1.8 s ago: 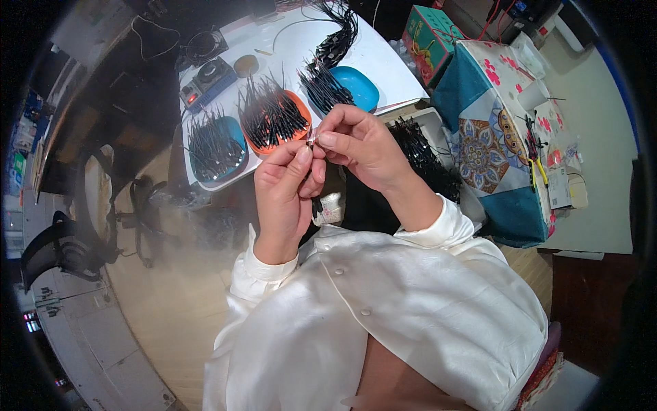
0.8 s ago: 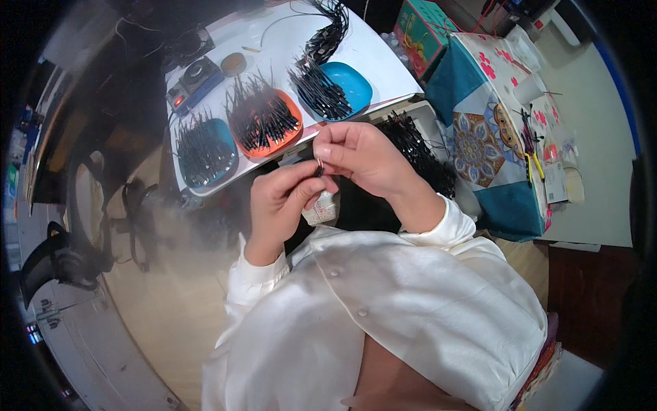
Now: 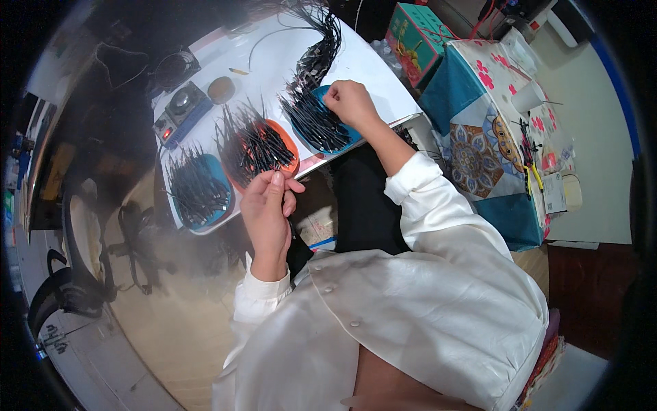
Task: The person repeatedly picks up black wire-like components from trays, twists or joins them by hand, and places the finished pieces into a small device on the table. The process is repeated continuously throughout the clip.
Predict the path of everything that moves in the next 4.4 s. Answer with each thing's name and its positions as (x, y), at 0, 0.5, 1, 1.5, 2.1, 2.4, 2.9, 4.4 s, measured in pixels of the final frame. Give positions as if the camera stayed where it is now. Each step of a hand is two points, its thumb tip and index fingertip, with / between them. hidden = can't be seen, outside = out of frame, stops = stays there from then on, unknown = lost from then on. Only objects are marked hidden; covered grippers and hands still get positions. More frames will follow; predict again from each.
bunch of short black cables: (281, 187) (311, 199) (319, 208) (318, 207) (324, 204) (321, 195) (287, 190) (305, 261)
short black connector cable: (324, 106) (316, 192) (332, 210) (334, 216) hidden hidden hidden hidden
long black USB cable: hidden hidden hidden hidden hidden hidden (336, 38) (314, 274)
left hand: (276, 174)/(288, 174) (301, 166)/(313, 164) (321, 193)/(322, 181) (313, 190)/(322, 184) (318, 187)/(333, 187) (323, 189)/(334, 186) (286, 180)/(297, 181) (294, 239)/(312, 234)
right hand: (323, 99)/(331, 98) (322, 199)/(330, 191) (328, 186)/(333, 183) (333, 200)/(337, 187) (332, 172)/(326, 175) (324, 164)/(317, 164) (340, 46)/(345, 53) (333, 223)/(325, 210)

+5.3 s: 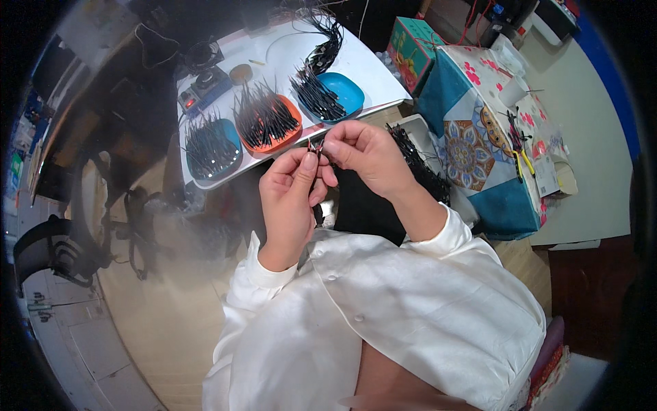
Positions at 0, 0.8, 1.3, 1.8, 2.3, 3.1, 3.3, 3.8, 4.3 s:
bunch of short black cables: (313, 183) (341, 181) (340, 179) (331, 182) (334, 176) (335, 190) (335, 191) (341, 193) (346, 199)
left hand: (309, 155)/(324, 157) (338, 181)/(348, 184) (339, 180)/(349, 181) (335, 174)/(346, 177) (334, 175)/(342, 179) (335, 190)/(339, 201) (337, 193)/(340, 203) (335, 203)/(339, 192) (334, 214)/(344, 198)
right hand: (328, 144)/(322, 147) (352, 163)/(344, 163) (345, 161)/(341, 170) (340, 159)/(338, 165) (341, 161)/(351, 166) (355, 194)/(349, 177) (354, 191)/(352, 182) (362, 194)/(358, 183) (363, 203)/(364, 196)

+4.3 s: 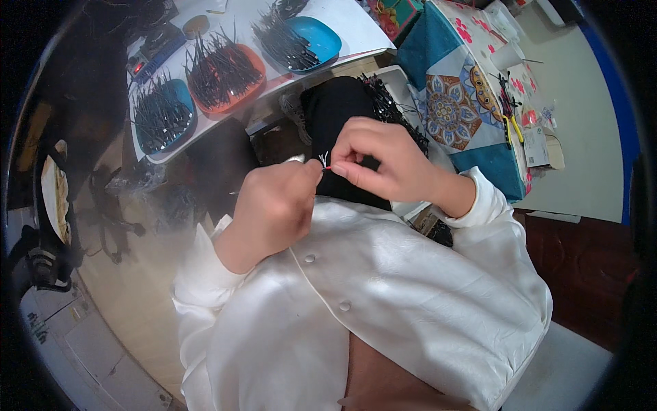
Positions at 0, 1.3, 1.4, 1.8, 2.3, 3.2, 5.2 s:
bunch of short black cables: (321, 167) (306, 190) (307, 193) (305, 197) (324, 186) (317, 188) (301, 201)
left hand: (308, 186)/(319, 167) (308, 188)/(315, 186) (306, 191)/(313, 187) (298, 183)/(308, 179) (317, 188)/(318, 180) (308, 192)/(313, 181) (291, 186)/(308, 177)
right hand: (342, 171)/(344, 163) (331, 190)/(331, 179) (332, 180)/(333, 171) (335, 183)/(331, 163) (331, 176)/(328, 182) (329, 182)/(326, 182) (326, 188)/(326, 174)

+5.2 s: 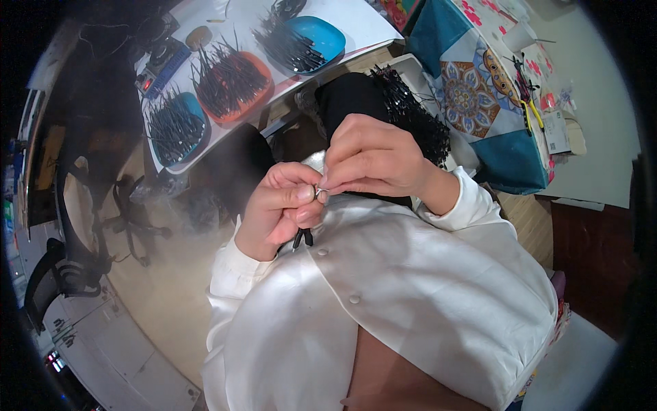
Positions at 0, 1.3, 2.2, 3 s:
left hand: (300, 193)/(316, 183) (185, 38)/(185, 37) (162, 47)/(161, 47) (150, 68)/(148, 66)
right hand: (333, 193)/(331, 181) (274, 141)/(274, 137) (277, 140)/(279, 138) (280, 148)/(283, 145)

